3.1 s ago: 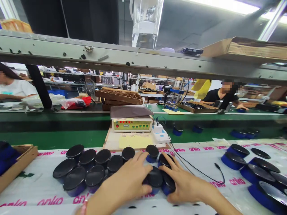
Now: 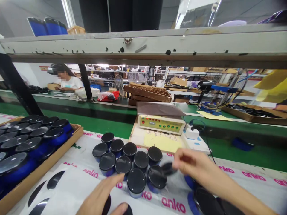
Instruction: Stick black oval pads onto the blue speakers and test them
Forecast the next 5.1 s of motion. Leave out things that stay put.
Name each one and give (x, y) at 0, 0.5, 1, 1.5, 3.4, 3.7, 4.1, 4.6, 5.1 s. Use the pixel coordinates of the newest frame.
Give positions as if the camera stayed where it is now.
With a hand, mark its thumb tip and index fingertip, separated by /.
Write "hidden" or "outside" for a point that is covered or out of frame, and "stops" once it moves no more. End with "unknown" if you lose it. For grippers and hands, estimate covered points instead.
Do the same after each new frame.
black oval pad: (169, 168) (156, 151) stops
black oval pad: hidden hidden hidden hidden hidden outside (159, 171) (158, 175) (158, 176)
left hand: (119, 195)/(123, 170) (154, 163)/(151, 137) (153, 162)/(152, 139) (153, 163)/(152, 139) (156, 160)/(162, 151) (155, 159)/(161, 150) (156, 191)/(160, 166) (151, 192)/(160, 167) (152, 192)/(161, 167)
right hand: (171, 164)/(176, 168) (159, 145)/(162, 149) stops

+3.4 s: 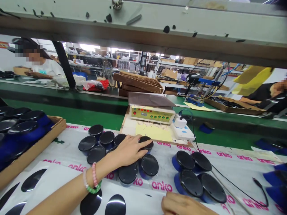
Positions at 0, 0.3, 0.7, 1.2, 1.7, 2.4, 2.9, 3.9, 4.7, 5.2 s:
blue speaker with black top: (184, 161) (184, 161) (184, 161) (184, 161) (184, 161) (184, 161) (182, 159) (178, 153) (182, 172) (68, 157)
black oval pad: hidden (182, 206) (150, 160) (149, 163) (149, 164) (150, 164) (150, 164) hidden hidden (150, 165)
left hand: (147, 150)/(153, 141) (147, 149)/(153, 141) (148, 179)/(151, 155) (143, 180)/(151, 156) (143, 180)/(152, 156) (146, 178)/(152, 156) (144, 182)/(154, 154) (180, 193)/(174, 176) (197, 196)/(184, 174) (77, 164)/(72, 145)

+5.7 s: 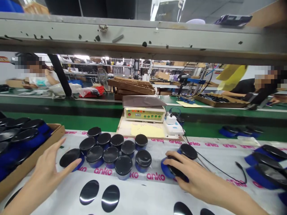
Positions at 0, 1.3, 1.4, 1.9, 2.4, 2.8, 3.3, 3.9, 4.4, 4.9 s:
blue speaker with black top: (141, 142) (158, 147) (157, 144) stops
blue speaker with black top: (143, 161) (161, 161) (160, 162) (160, 162) (160, 162) (160, 162) (160, 162) (160, 162) (162, 164) (161, 169)
blue speaker with black top: (174, 170) (157, 178) (156, 179) (141, 143) (142, 140) stops
blue speaker with black top: (187, 153) (187, 153) (187, 153) (187, 153) (187, 153) (187, 153) (184, 151) (178, 148) stops
blue speaker with black top: (195, 172) (195, 172) (195, 172) (195, 172) (195, 172) (195, 172) (195, 172) (193, 172) (188, 164) (188, 164)
black oval pad: (141, 140) (158, 146) (158, 143) (157, 143) (157, 143) (158, 143) (158, 143) (158, 143) (158, 143) hidden
black oval pad: (143, 158) (161, 159) (161, 160) (161, 160) (161, 160) (161, 160) (161, 160) (161, 160) hidden hidden
left hand: (76, 155)/(66, 139) (149, 166)/(160, 145) (139, 157)/(148, 139) (127, 186)/(134, 151) (90, 154)/(89, 141) (130, 169)/(133, 146) (164, 180)/(161, 147) (165, 176)/(155, 140) (130, 141)/(127, 122) (105, 123)/(103, 109)

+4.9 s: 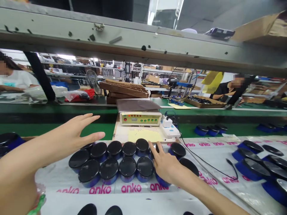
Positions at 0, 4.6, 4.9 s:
blue speaker with black top: (188, 168) (171, 164) (173, 164)
left hand: (101, 133)/(97, 116) outside/(120, 205) outside/(151, 207)
right hand: (156, 159)/(150, 141) (182, 188)/(170, 173) outside

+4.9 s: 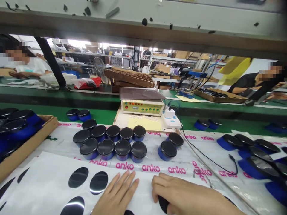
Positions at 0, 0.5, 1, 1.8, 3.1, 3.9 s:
blue speaker with black top: (167, 150) (167, 150) (169, 162) (169, 161) (168, 165) (168, 164)
black oval pad: (164, 204) hidden hidden (177, 155) (169, 162) (170, 162)
left hand: (134, 201)/(140, 182) (148, 196)/(152, 170) (177, 178)/(174, 158) (161, 171)/(168, 152) (170, 174)/(166, 151) (169, 174)/(167, 150)

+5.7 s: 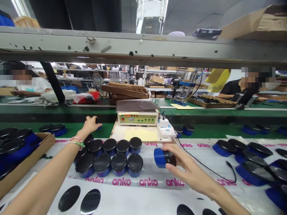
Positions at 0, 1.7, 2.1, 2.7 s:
blue speaker with black top: hidden (139, 193) (141, 205) (142, 207)
black oval pad: (185, 210) (185, 210) (170, 209) (145, 208)
blue speaker with black top: (96, 122) (88, 130) stops
left hand: (106, 117)/(105, 113) (129, 211)/(143, 187) outside/(143, 185) outside/(142, 182)

